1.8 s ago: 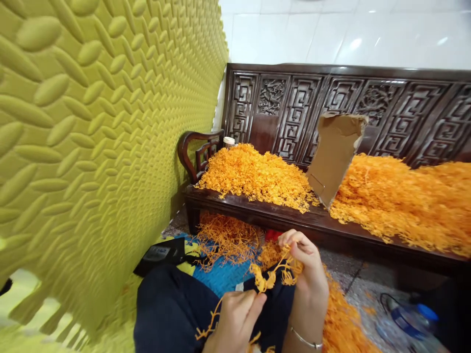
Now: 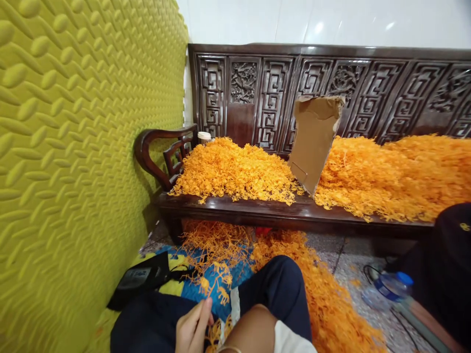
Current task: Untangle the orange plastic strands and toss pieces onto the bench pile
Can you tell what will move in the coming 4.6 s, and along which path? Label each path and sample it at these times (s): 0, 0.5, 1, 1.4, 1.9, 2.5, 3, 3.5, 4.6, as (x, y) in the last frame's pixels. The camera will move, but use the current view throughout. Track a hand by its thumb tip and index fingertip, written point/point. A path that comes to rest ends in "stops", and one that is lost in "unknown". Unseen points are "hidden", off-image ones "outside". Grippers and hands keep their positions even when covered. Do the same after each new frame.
branching orange plastic strand: (212, 297) (216, 304) (190, 307) (214, 284) (229, 270) (220, 315) (210, 270) (210, 275) (217, 296)

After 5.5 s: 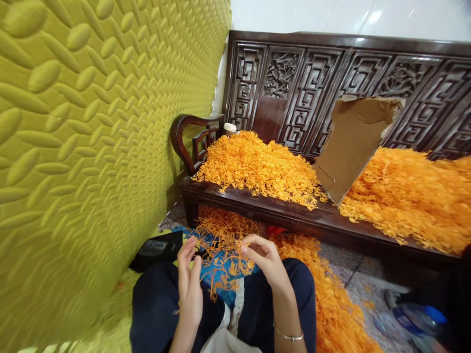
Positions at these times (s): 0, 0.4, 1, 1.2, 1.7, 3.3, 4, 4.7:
branching orange plastic strand: (219, 267) (233, 269) (262, 268) (248, 289) (216, 255) (223, 255) (220, 254) (237, 259)
left hand: (203, 255)/(201, 243) (243, 270)/(240, 267) (256, 269)/(260, 286) (241, 288)/(242, 309) (212, 245)/(210, 240) (225, 254)/(226, 267) (222, 257)/(222, 270) (237, 259)/(236, 275)
right hand: (241, 248)/(240, 250) (238, 259)/(238, 259) (266, 242)/(266, 244) (350, 222)/(358, 226) (281, 165)/(280, 166) unknown

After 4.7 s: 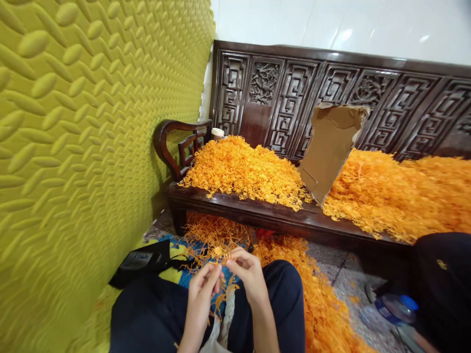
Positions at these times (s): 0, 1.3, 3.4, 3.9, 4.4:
branching orange plastic strand: (222, 267) (210, 297) (231, 289) (206, 290) (188, 291)
left hand: (222, 266)/(222, 283) (208, 282)/(211, 292) (296, 301)/(311, 294) unknown
right hand: (225, 260)/(226, 262) (235, 217)/(231, 215) (408, 218)/(391, 224) (255, 159)/(258, 153) unknown

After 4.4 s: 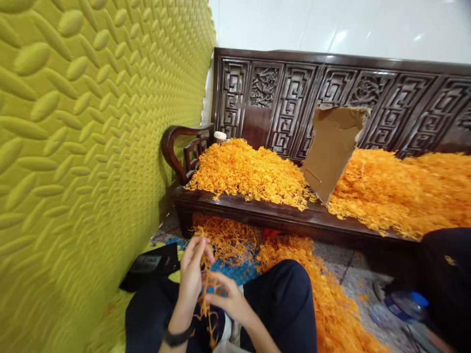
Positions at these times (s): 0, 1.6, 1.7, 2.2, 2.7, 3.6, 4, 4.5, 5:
branching orange plastic strand: (205, 289) (270, 265) (263, 267) (251, 272) (202, 265) (229, 262) (241, 261) (225, 281) (223, 281)
left hand: (207, 239)/(209, 242) (266, 261)/(266, 246) (262, 260)/(262, 255) (256, 256)/(248, 268) (206, 251)/(206, 261) (230, 256)/(234, 255) (242, 267)/(246, 271) (229, 282)/(230, 296) (223, 278)/(222, 291)

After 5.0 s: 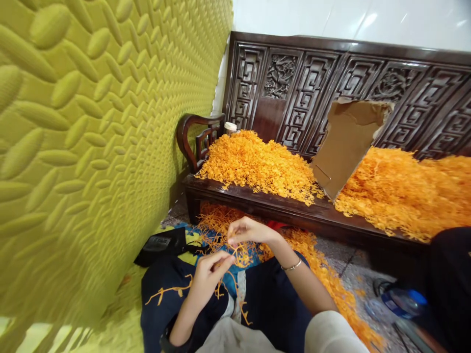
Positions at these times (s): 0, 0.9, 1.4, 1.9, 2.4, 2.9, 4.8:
branching orange plastic strand: (233, 261) (230, 257) (304, 297) (246, 282) (229, 248) (246, 259) (232, 271)
left hand: (233, 258)/(231, 270) (232, 256)/(236, 265) (296, 300)/(301, 317) (249, 279)/(249, 295) (227, 244)/(231, 250) (248, 262)/(251, 270) (232, 277)/(235, 278)
right hand: (230, 243)/(229, 243) (240, 223)/(242, 224) unknown

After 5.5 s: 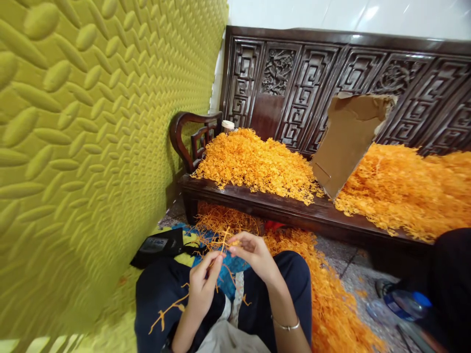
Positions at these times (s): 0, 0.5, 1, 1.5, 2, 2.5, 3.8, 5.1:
branching orange plastic strand: (222, 255) (244, 275) (217, 263) (225, 208) hidden hidden hidden hidden
tangled bunch of orange plastic strands: hidden hidden hidden hidden hidden (331, 299) (372, 296) (387, 311)
left hand: (221, 259)/(224, 259) (245, 277)/(249, 289) (196, 245)/(209, 240) (196, 194)/(208, 188) (212, 215)/(210, 210) (200, 266)/(197, 267) (201, 262)/(198, 263) (331, 216)/(324, 227)
right hand: (231, 248)/(230, 245) (296, 218)/(298, 218) (264, 185)/(272, 170) (252, 263)/(248, 259) (284, 294)/(274, 287) (316, 249)/(319, 248) outside/(467, 202) (323, 246)/(348, 212)

